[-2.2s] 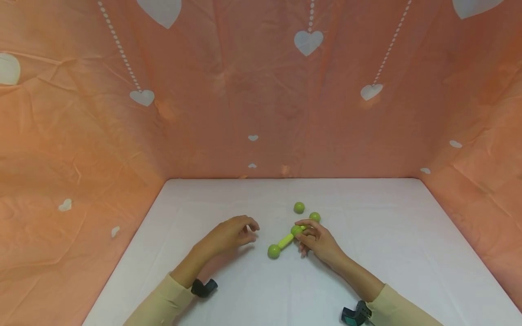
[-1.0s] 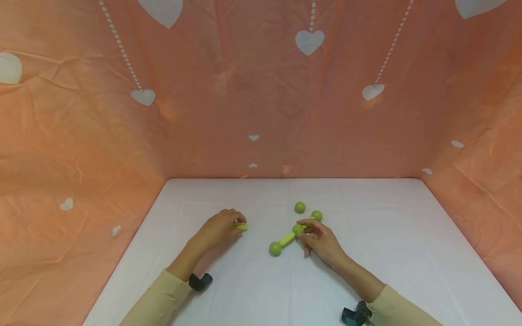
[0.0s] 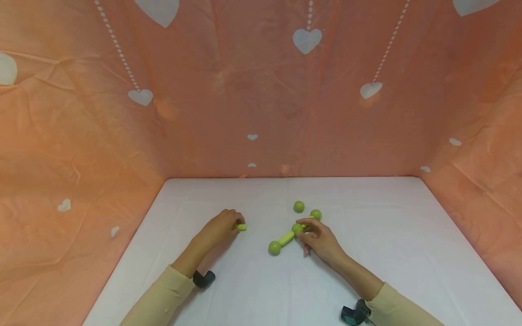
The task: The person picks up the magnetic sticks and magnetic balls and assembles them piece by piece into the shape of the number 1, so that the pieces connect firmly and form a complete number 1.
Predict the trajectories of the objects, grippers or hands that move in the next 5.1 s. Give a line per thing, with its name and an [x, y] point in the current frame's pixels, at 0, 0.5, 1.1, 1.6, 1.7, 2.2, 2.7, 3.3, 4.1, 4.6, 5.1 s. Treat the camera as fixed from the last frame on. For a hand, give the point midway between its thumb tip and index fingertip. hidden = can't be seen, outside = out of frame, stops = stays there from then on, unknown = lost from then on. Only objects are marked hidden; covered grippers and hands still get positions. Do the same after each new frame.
lime green magnetic stick: [241, 227] [241, 229] [247, 240] [254, 249] [255, 251] [259, 257] [264, 257] [265, 256] [265, 256] [264, 257] [264, 260]
left hand: [238, 230] [238, 231] [244, 243] [250, 252] [252, 254] [257, 258] [261, 260] [262, 259] [262, 259] [262, 256] [265, 244]

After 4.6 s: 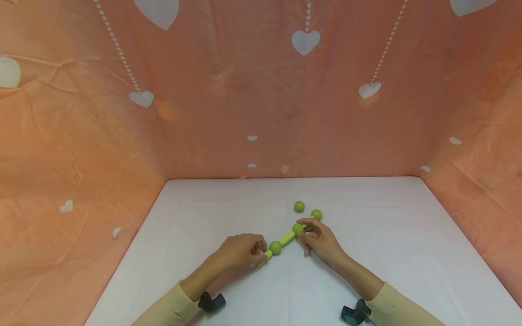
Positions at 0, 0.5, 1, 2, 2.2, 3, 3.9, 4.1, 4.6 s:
green magnetic ball: [299, 206] [299, 206] [299, 206] [299, 206] [299, 206] [299, 207] [293, 207] [290, 207] [278, 207]
left hand: [263, 255] [266, 243] [269, 229] [285, 208] [289, 205] [298, 207] [291, 208] [287, 208] [276, 208]

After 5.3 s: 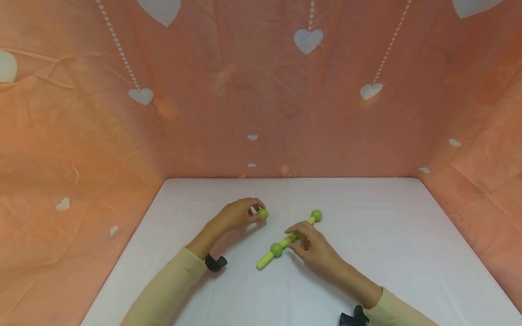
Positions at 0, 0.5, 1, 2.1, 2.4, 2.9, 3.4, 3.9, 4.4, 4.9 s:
green magnetic ball: [263, 214] [257, 220] [250, 228] [245, 245] [246, 256] [248, 264] [252, 267] stops
left hand: [260, 216] [254, 222] [247, 230] [242, 246] [243, 257] [244, 266] [248, 269] stops
right hand: [285, 240] [274, 248] [268, 254] [265, 259] [266, 258] [266, 256] [266, 256] [267, 256] [269, 252] [275, 245]

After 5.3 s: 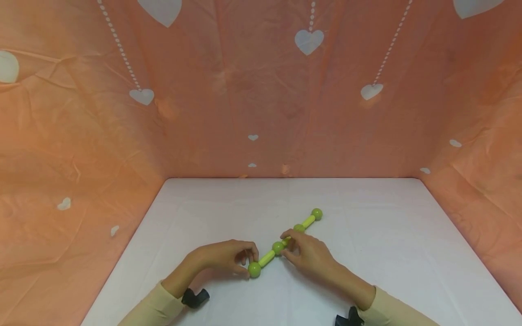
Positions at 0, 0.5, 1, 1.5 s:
lime green magnetic stick: [267, 259] [269, 258] [273, 256] [281, 252]
green magnetic ball: [254, 270] [257, 269] [264, 270] [278, 268]
green ball-and-stick chain: [299, 230] [299, 227] [298, 223] [294, 215]
left hand: [249, 270] [252, 270] [259, 270] [270, 268]

